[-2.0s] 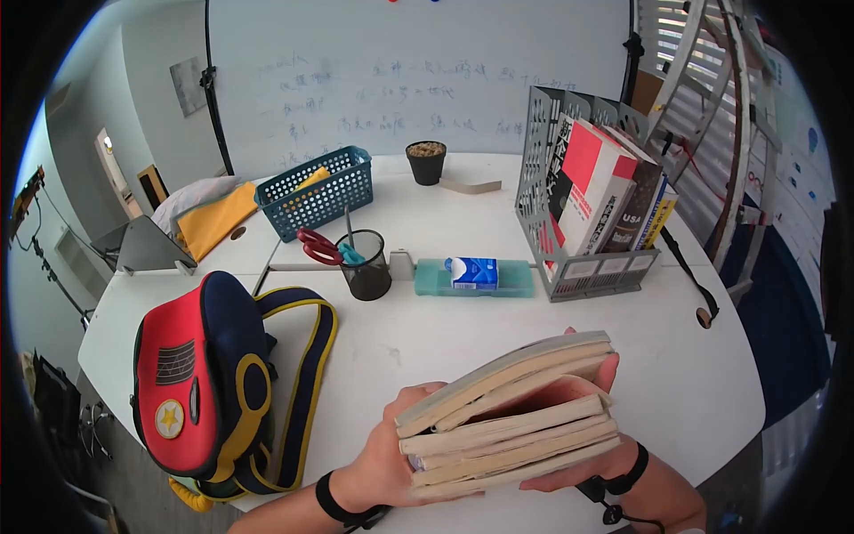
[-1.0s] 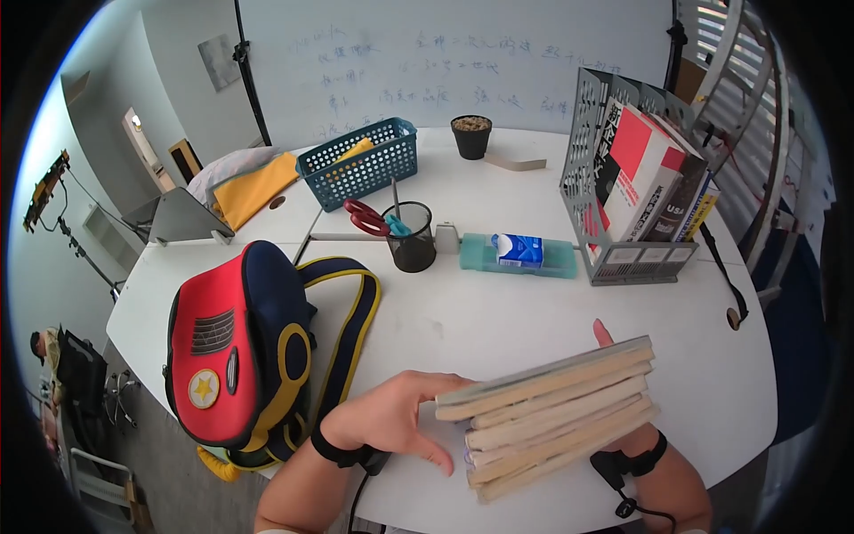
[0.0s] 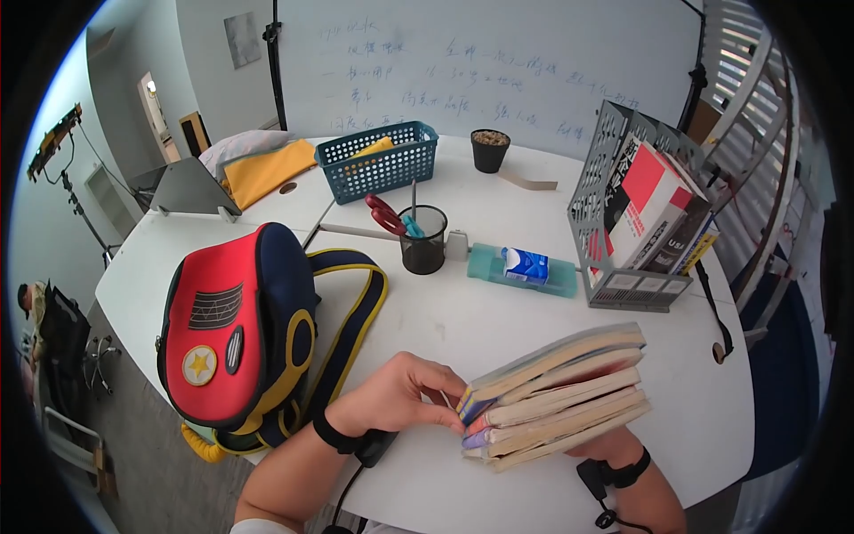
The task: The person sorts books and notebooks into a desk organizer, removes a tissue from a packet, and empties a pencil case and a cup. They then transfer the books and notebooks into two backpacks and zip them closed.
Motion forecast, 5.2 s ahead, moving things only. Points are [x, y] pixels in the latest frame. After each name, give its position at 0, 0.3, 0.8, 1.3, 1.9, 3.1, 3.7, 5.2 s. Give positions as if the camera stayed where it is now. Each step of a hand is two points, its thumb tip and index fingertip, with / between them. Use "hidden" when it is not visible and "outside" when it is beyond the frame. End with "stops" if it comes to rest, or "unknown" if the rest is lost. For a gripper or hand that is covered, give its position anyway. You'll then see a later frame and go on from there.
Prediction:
red car-shaped backpack: [240, 331] [240, 331] [240, 331] [237, 324] [409, 392] [421, 370] [421, 370] [459, 392]
stack of worn books with scribbled top page: [560, 421] [561, 419] [544, 397] [566, 389] [598, 420] [626, 429] [701, 440] [655, 431]
stack of books with purple and blue covers: [550, 363] [549, 367] [480, 398] [579, 496] stops
left hand: [456, 428]/[474, 402] [451, 462]/[487, 382] [517, 397]/[483, 343] [282, 413]/[251, 334] [355, 500]/[377, 481] [593, 512]/[609, 425] [610, 504]/[658, 442] [385, 465]/[433, 446]
right hand: [544, 446]/[553, 377] [541, 446]/[546, 388] [573, 390]/[593, 335] [594, 383]/[598, 338] [626, 413]/[630, 370] [642, 444]/[640, 424] [682, 463]/[718, 400] [687, 455]/[666, 415]

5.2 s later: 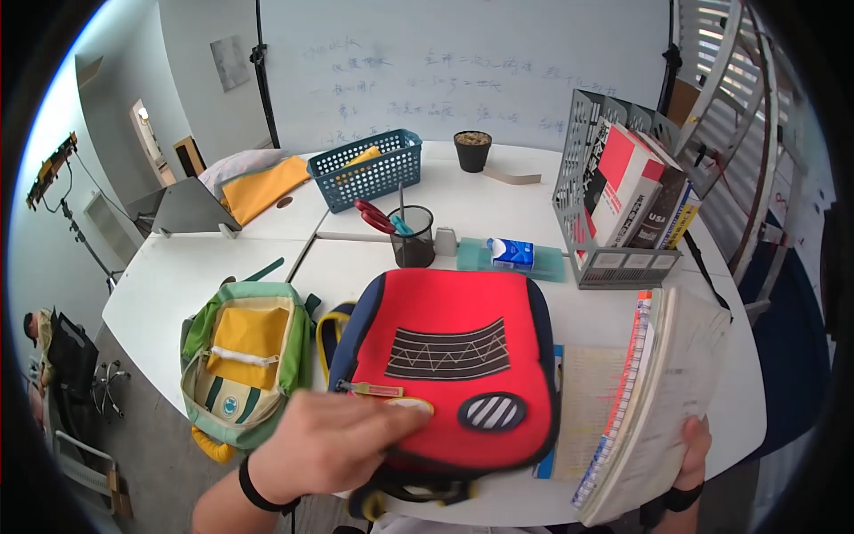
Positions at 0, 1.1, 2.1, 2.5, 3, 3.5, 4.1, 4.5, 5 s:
red car-shaped backpack: [447, 367] [476, 348] [470, 353] [471, 354] [472, 357] [464, 354] [457, 354] [462, 353] [470, 355]
left hand: [377, 437]/[419, 413] [482, 453]/[530, 434] [383, 405]/[369, 392] [387, 416]/[375, 404] [419, 462]/[412, 459] [453, 500]/[453, 490] [422, 522]/[444, 506] [411, 462]/[439, 451] [426, 467]/[446, 456]
right hand: [689, 422]/[664, 384] [486, 390]/[477, 339] [530, 376]/[536, 368] [378, 367]/[417, 364] [370, 346]/[402, 350] [373, 347]/[404, 358] [451, 485]/[473, 481] [446, 494]/[469, 489] [470, 489]/[487, 493]

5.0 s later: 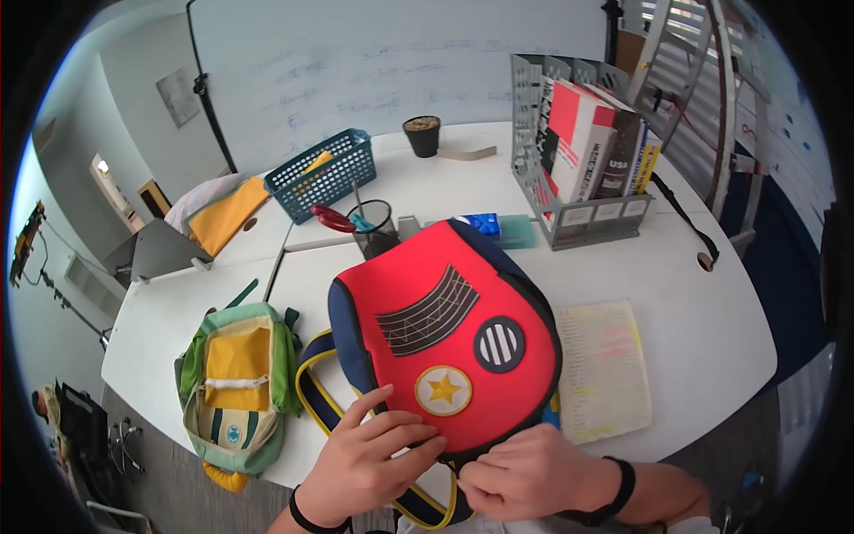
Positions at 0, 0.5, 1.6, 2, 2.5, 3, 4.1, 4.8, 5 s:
red car-shaped backpack: [447, 336] [440, 335] [417, 354] [392, 364] [292, 369] [234, 348] [226, 363] stops
green and yellow backpack: [237, 387] [237, 387] [237, 387] [221, 373] [68, 318] [161, 291] [422, 357] stops
stack of books with purple and blue covers: [603, 370] [603, 370] [603, 370] [603, 370] [603, 370] [603, 370] [603, 362] [636, 422] [633, 422]
left hand: [424, 458]/[441, 444] [451, 466]/[463, 439] [294, 419]/[267, 394] [175, 408]/[180, 401] unknown
right hand: [472, 473]/[490, 475] [549, 372]/[563, 377] [489, 322]/[499, 262] [455, 361]/[456, 319] [338, 369]/[353, 322] [280, 399]/[278, 373] [632, 358]/[633, 344] [666, 366]/[653, 360] [652, 422]/[622, 397]

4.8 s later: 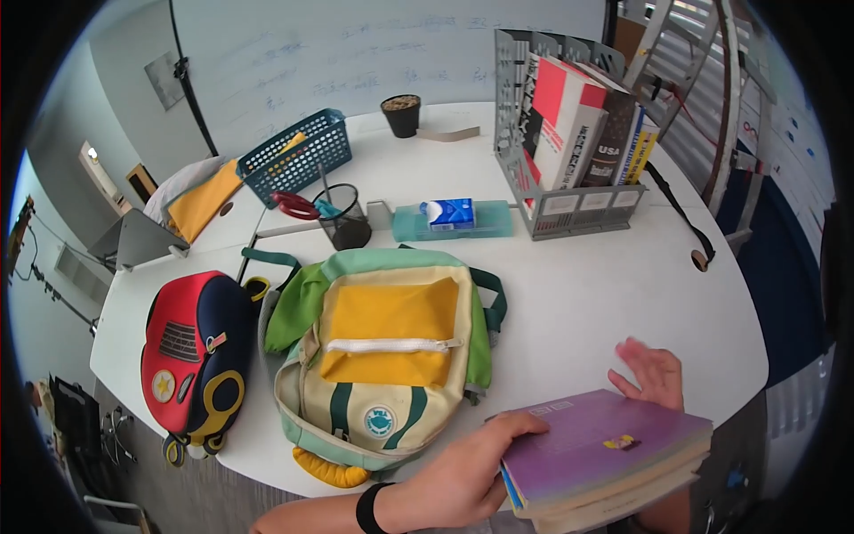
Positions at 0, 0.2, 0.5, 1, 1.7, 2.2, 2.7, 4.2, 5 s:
green and yellow backpack: [384, 356] [384, 356] [385, 355] [396, 366] [399, 376] [401, 379] [465, 319] [433, 364] [414, 368]
stack of books with purple and blue covers: [603, 457] [590, 463] [601, 422] [598, 417] [605, 368] [607, 395] [430, 489] hidden hidden
left hand: [531, 488]/[542, 417] [530, 488]/[540, 422] [329, 459]/[324, 417] [369, 475]/[372, 454] [431, 478]/[425, 457] [361, 355]/[365, 336] [416, 298]/[417, 279] [336, 409]/[336, 393] [374, 498]/[374, 501]
right hand: [649, 384]/[634, 375] [626, 448]/[596, 413] [625, 422]/[603, 395] [614, 411]/[594, 387] [613, 409]/[618, 368] [625, 432]/[619, 370] [506, 457]/[492, 391] [483, 439]/[486, 441] [320, 362]/[356, 375]

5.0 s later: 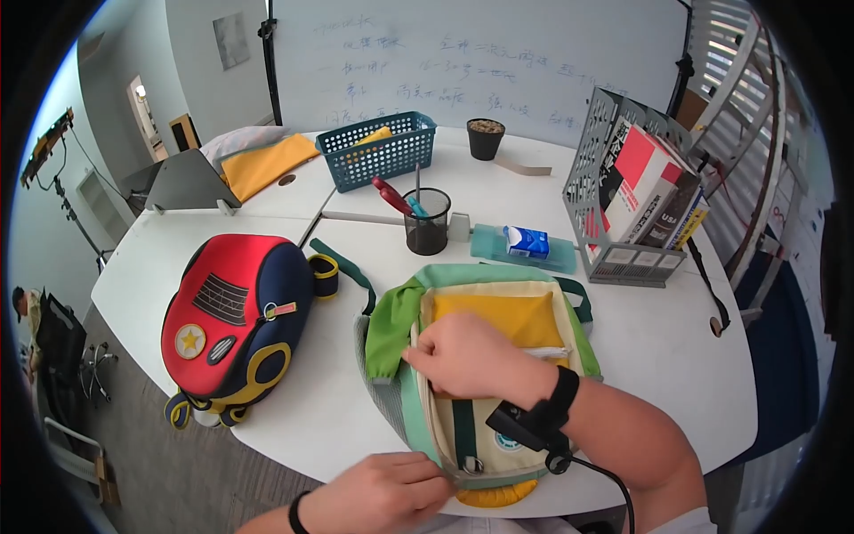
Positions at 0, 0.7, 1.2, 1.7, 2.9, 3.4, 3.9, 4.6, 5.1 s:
green and yellow backpack: [483, 374] [505, 370] [501, 367] [509, 372] [487, 376] [236, 272] [213, 298] [225, 284] [227, 283]
left hand: [448, 491]/[453, 492] [462, 500]/[462, 498] [423, 458]/[445, 452] [517, 481]/[522, 465] [396, 377]/[404, 312] [136, 260]/[130, 194] [262, 421]/[250, 325] [244, 382]/[235, 303] [491, 373]/[517, 337]
right hand: [407, 352]/[437, 371] [457, 478]/[476, 478] [460, 480]/[486, 476] [566, 470]/[571, 464] [546, 430]/[543, 374] [272, 332]/[279, 258] [245, 339]/[271, 285] [641, 351]/[636, 321] [641, 221]/[660, 209]

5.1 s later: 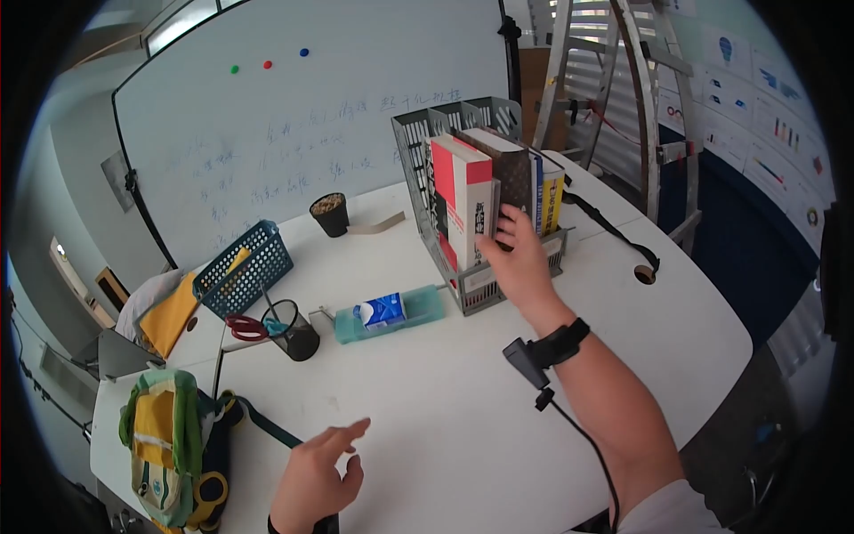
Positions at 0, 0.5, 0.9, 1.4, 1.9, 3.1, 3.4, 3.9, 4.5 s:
red, white and black book: [463, 200] [457, 182] [457, 236] [391, 451] [403, 457] hidden hidden hidden hidden
brown USA book: [507, 174] [507, 174] [507, 174] [507, 174] [491, 182] [401, 460] [402, 454] stops
bunch of white, blue and yellow books: [547, 191] [547, 191] [547, 191] [547, 191] [547, 191] [547, 191] [522, 186] [530, 182] [547, 153]
left hand: [357, 462]/[365, 425] [364, 471]/[381, 446] [362, 470]/[314, 392] [353, 462]/[321, 413] [369, 475]/[345, 438] [335, 444]/[323, 407] [332, 441]/[318, 408] [331, 442]/[311, 403] [321, 440]/[293, 399]
right hand: [475, 238]/[500, 208] [452, 212]/[469, 195] [534, 239]/[501, 222] [496, 307]/[516, 262] [486, 218]/[519, 194] [496, 330]/[506, 284] [529, 203]/[557, 164] [528, 182]/[548, 174] [624, 112]/[593, 111]

